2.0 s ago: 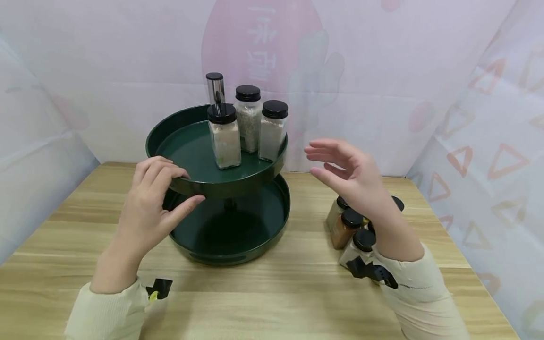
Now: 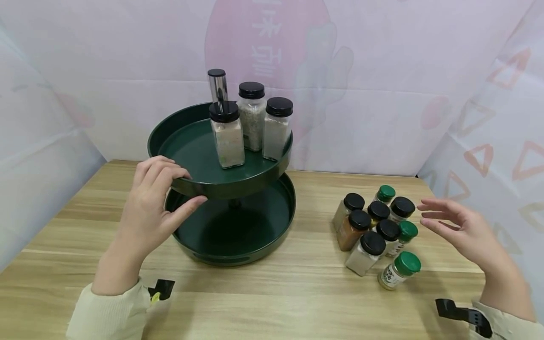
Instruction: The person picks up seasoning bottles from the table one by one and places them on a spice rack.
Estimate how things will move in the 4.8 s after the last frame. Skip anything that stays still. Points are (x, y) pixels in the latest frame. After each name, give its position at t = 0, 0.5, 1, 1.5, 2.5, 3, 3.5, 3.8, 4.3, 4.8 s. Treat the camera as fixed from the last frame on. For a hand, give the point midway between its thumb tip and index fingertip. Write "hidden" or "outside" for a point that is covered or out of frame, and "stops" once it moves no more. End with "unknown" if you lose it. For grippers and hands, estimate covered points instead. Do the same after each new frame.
small labeled spice bottle with green cap: (401, 238) (401, 238) (401, 238) (401, 238) (403, 237) (408, 229) (411, 227) (413, 226) (417, 222) (423, 216)
right hand: (412, 212) (404, 227) (397, 233) (393, 234) (393, 235) (399, 228) (402, 224) (405, 222) (409, 219) (416, 214)

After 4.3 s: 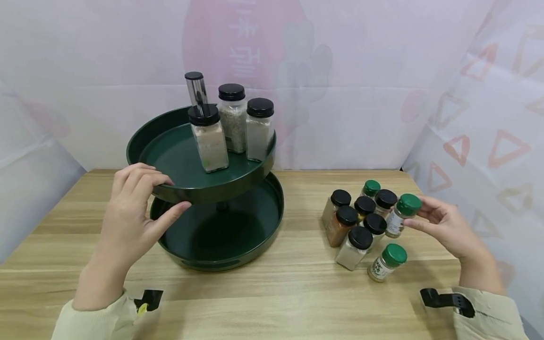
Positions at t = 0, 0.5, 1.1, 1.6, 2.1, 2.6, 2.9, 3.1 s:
small labeled spice bottle with green cap: (402, 214) (407, 208) (404, 194) (377, 173) (332, 157) (301, 140) (287, 130) hidden
right hand: (395, 213) (401, 207) (397, 193) (369, 170) (323, 156) (295, 137) (282, 125) unknown

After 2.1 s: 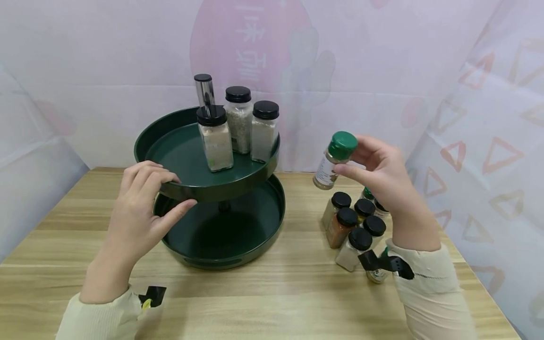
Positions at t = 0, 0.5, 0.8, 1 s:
small labeled spice bottle with green cap: (335, 160) (305, 143) (292, 132) hidden
right hand: (326, 158) (299, 139) (287, 128) unknown

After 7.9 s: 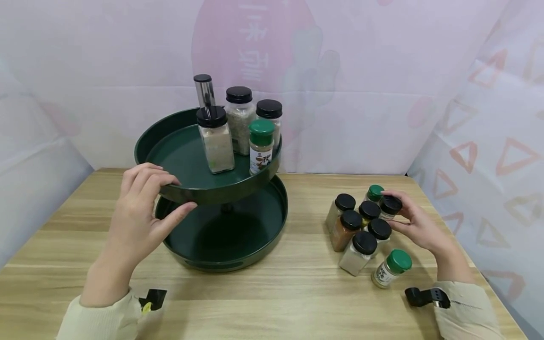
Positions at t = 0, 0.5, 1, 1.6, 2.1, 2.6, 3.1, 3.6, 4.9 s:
round white-labeled shaker with wide black cap: (387, 211) (387, 211) (387, 212) (388, 213) (396, 211) (400, 209) (406, 206) (409, 198) (359, 175)
right hand: (376, 207) (376, 207) (377, 211) (378, 211) (387, 207) (393, 205) (399, 201) (404, 195) (353, 170)

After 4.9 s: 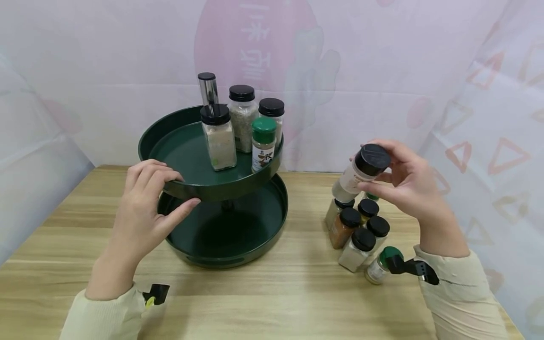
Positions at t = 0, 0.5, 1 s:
round white-labeled shaker with wide black cap: (360, 173) (329, 161) hidden
right hand: (353, 168) (323, 155) unknown

